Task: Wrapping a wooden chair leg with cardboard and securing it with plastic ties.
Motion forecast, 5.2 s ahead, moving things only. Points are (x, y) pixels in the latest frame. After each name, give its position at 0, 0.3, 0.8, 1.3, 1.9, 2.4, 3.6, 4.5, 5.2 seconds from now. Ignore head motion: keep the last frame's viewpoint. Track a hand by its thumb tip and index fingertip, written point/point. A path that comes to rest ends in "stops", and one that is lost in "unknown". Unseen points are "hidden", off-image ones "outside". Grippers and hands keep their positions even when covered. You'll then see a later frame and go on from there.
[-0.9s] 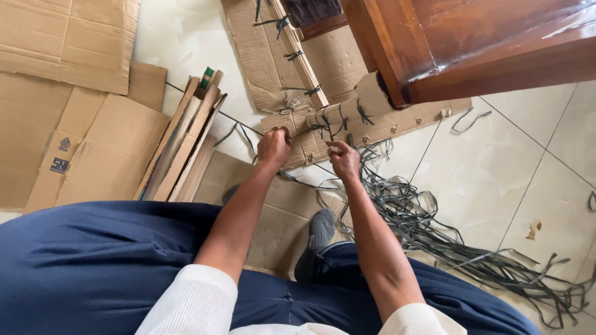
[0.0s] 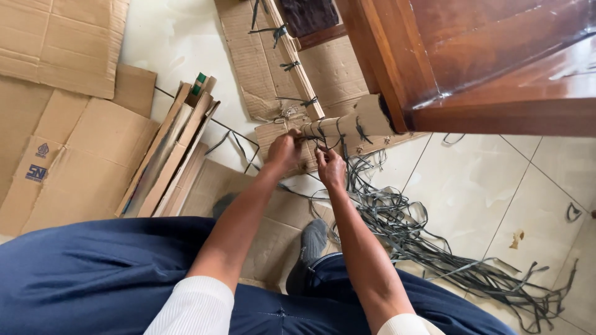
left hand: (301, 141)/(300, 134) (299, 140)/(298, 139) (293, 137)/(294, 140) (298, 143)/(296, 143) (299, 148)/(297, 146) (299, 151)/(297, 147) (298, 149)/(294, 147) (282, 130)/(293, 141) (297, 143)/(300, 144)
right hand: (317, 150)/(321, 146) (318, 148)/(319, 149) (317, 147)/(323, 148) (304, 156)/(305, 155) (305, 146)/(303, 145) (302, 147)/(301, 144) (300, 149)/(300, 143) (300, 147)/(300, 145) (303, 145)/(307, 143)

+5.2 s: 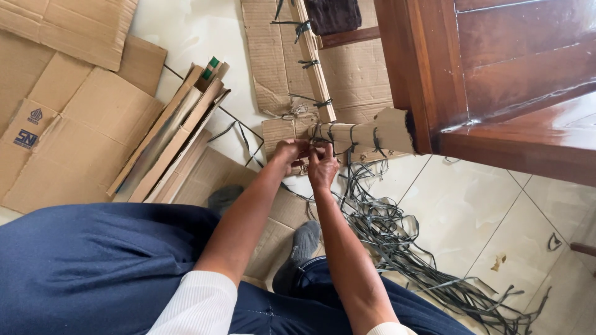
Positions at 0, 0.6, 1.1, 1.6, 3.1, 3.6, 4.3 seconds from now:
left hand: (306, 143)/(308, 144) (307, 149)/(310, 143) (310, 151)/(310, 144) (310, 143)/(305, 142) (308, 132)/(303, 130) (309, 126)/(303, 129) (291, 130)/(286, 126)
right hand: (312, 147)/(316, 145) (312, 149)/(313, 144) (314, 150)/(313, 146) (312, 152)/(313, 155) (304, 151)/(302, 147) (310, 151)/(306, 153) (315, 150)/(311, 151)

